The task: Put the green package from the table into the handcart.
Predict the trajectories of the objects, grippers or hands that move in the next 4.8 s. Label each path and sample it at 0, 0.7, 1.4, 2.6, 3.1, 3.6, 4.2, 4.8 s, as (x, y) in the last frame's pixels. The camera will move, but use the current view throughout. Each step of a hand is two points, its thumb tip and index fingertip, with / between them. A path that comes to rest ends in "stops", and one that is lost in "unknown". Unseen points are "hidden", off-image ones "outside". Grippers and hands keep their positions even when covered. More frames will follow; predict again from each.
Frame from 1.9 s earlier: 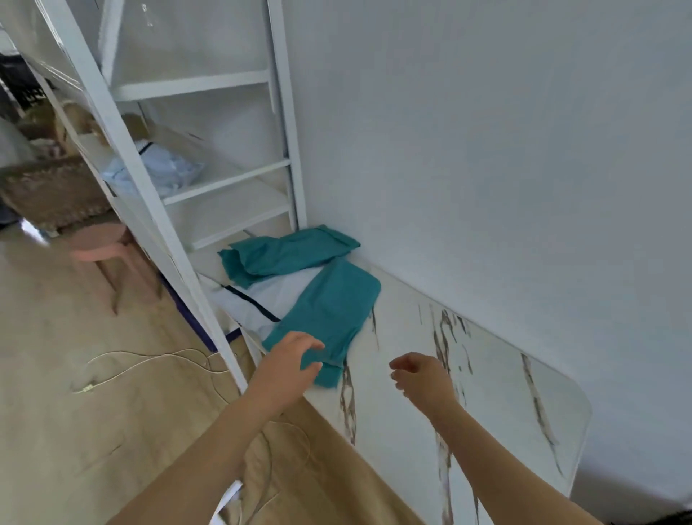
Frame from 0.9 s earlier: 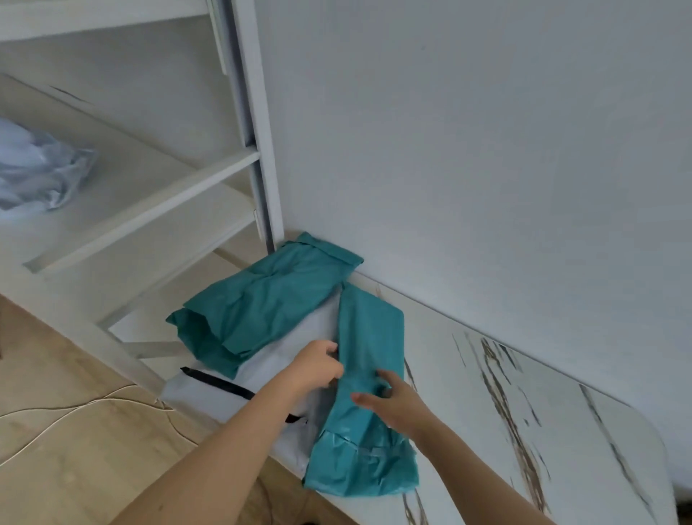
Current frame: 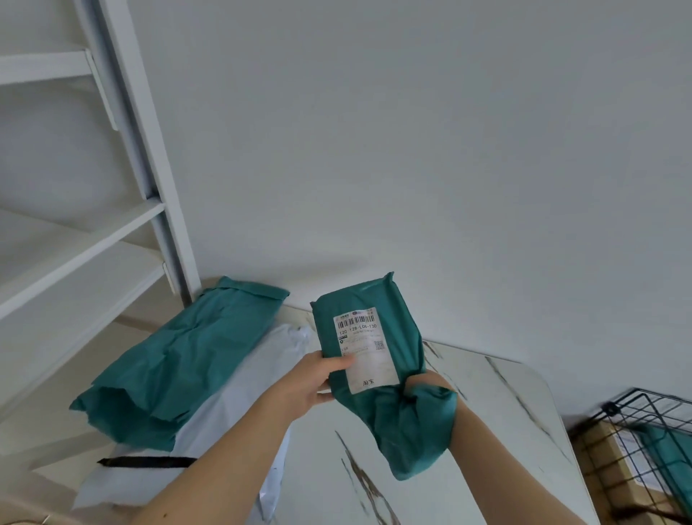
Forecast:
green mailer package: (378, 370) (408, 361) (589, 410) outside outside outside outside outside
left hand: (354, 359)/(355, 356) (395, 341)/(382, 324) (573, 395)/(558, 367) outside outside outside outside outside
right hand: (398, 391)/(399, 385) (473, 414)/(451, 393) (623, 461)/(608, 440) outside outside outside outside outside

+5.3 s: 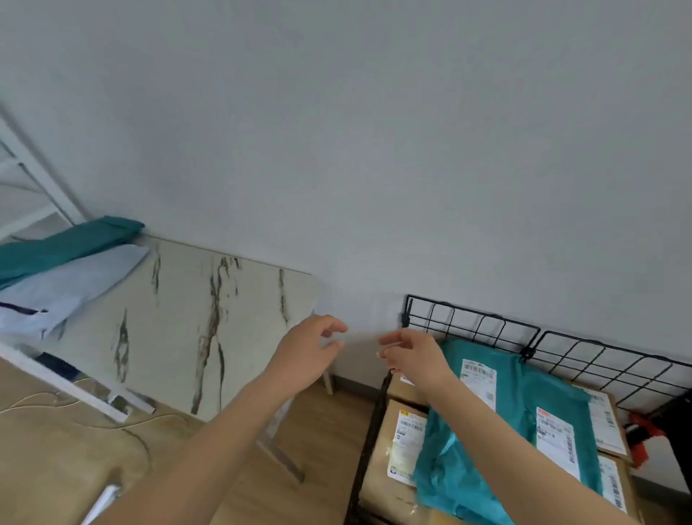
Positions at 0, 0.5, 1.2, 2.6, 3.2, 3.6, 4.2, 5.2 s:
green mailer package with red-marked label: (67, 245) (67, 245) (67, 245) (52, 251) (89, 260) (100, 267) (137, 266) (176, 306)
left hand: (341, 337)/(350, 323) (110, 371)/(122, 356) (18, 336)/(27, 325) (26, 242)/(28, 244) (52, 257)/(71, 255) (61, 268)/(94, 259) (88, 236)/(97, 234) (155, 281)/(171, 273)
right hand: (386, 354)/(378, 345) (205, 366)/(190, 360) (89, 322)/(74, 318) (60, 244)/(56, 244) (81, 246)/(101, 255) (83, 249)/(106, 262) (127, 266)/(131, 260) (166, 311)/(206, 298)

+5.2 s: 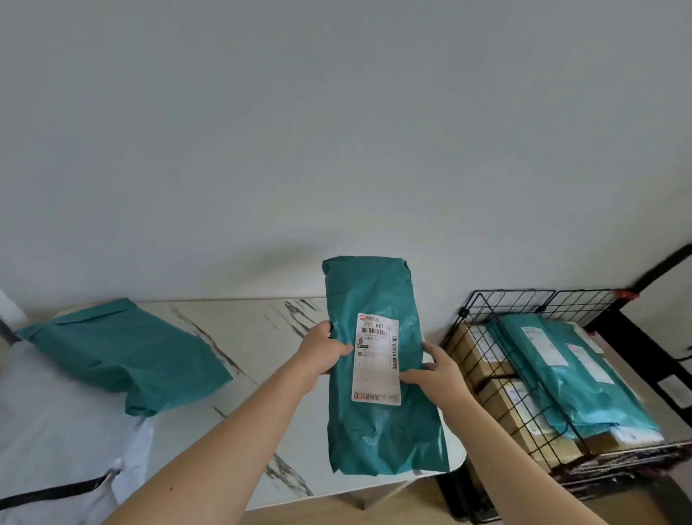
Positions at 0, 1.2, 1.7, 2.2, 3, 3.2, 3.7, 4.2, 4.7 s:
green mailer package with red-marked label: (378, 366) (627, 355) (615, 350) (595, 360) (583, 356) stops
left hand: (350, 347)/(346, 332) (605, 343)/(592, 337) (595, 346)/(574, 329) (581, 367)/(567, 343) (556, 355)/(541, 336) (534, 377)/(517, 352) (420, 478)/(394, 439) (227, 463)/(203, 430) (86, 411)/(76, 388)
right hand: (397, 374)/(412, 345) (681, 377)/(655, 350) (657, 364)/(632, 344) (605, 379)/(582, 352) (584, 353)/(561, 338) (562, 366)/(538, 354) (466, 420)/(440, 414) (296, 388)/(272, 380) (160, 417)/(108, 373)

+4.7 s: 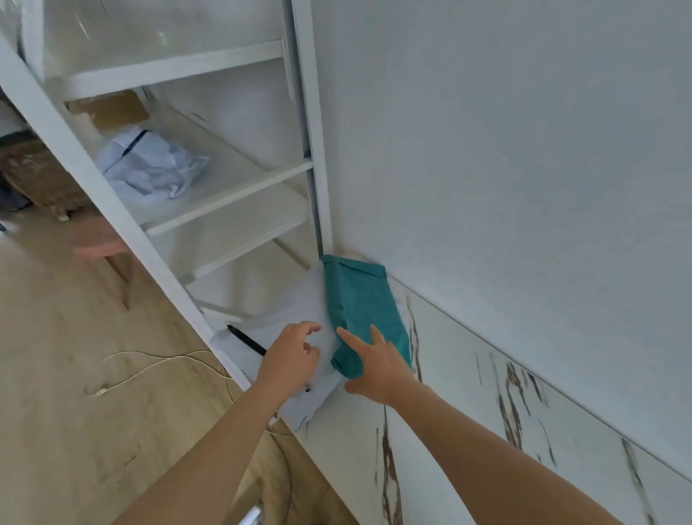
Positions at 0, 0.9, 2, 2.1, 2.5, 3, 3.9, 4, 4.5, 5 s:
green mailer package: (364, 312) (378, 272) (480, 321) (496, 338) (501, 373) (561, 460) hidden hidden hidden outside
left hand: (315, 341)/(320, 321) (342, 294)/(342, 267) (430, 284)/(453, 263) (431, 278)/(444, 230) (466, 354)/(463, 345) (515, 420)/(520, 404) unknown
right hand: (345, 384)/(339, 324) (418, 276)/(398, 261) (474, 311)/(474, 302) (494, 325)/(492, 317) (513, 368)/(525, 363) outside/(630, 495) unknown

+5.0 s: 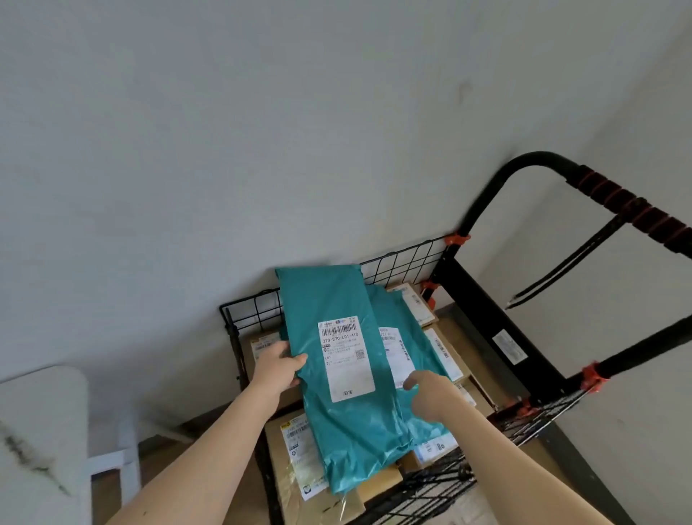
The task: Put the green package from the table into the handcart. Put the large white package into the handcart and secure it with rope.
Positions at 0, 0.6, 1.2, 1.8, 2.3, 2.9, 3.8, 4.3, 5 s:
left hand: (305, 354)/(302, 343) (354, 394)/(338, 333) (364, 385)/(362, 335) (340, 368)/(330, 331) (197, 468)/(190, 416) outside unknown
right hand: (424, 400)/(403, 382) (383, 389)/(375, 342) (388, 382)/(380, 357) (376, 339)/(364, 324) (263, 437)/(246, 410) outside unknown

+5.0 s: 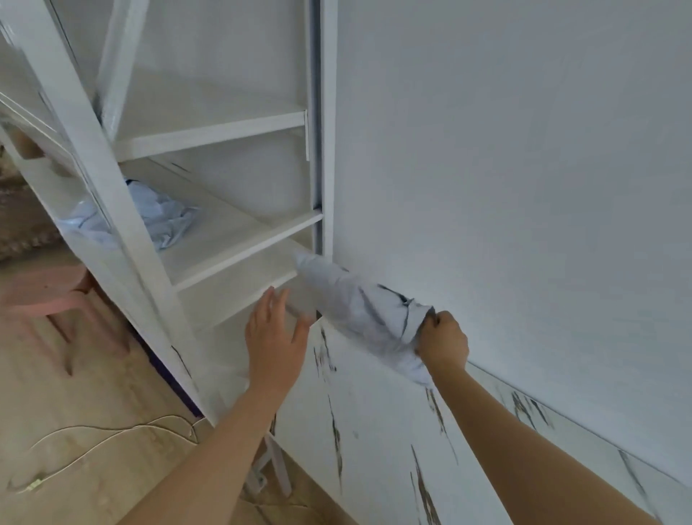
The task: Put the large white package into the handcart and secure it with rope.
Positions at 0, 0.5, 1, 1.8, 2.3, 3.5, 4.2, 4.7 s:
large white package with black strip: (365, 316) (427, 334) (545, 467) outside outside outside stops
left hand: (304, 313)/(285, 285) (369, 363)/(331, 332) (578, 454)/(553, 333) outside outside outside outside outside
right hand: (434, 310)/(429, 328) (517, 352)/(490, 372) (687, 463)/outside unknown

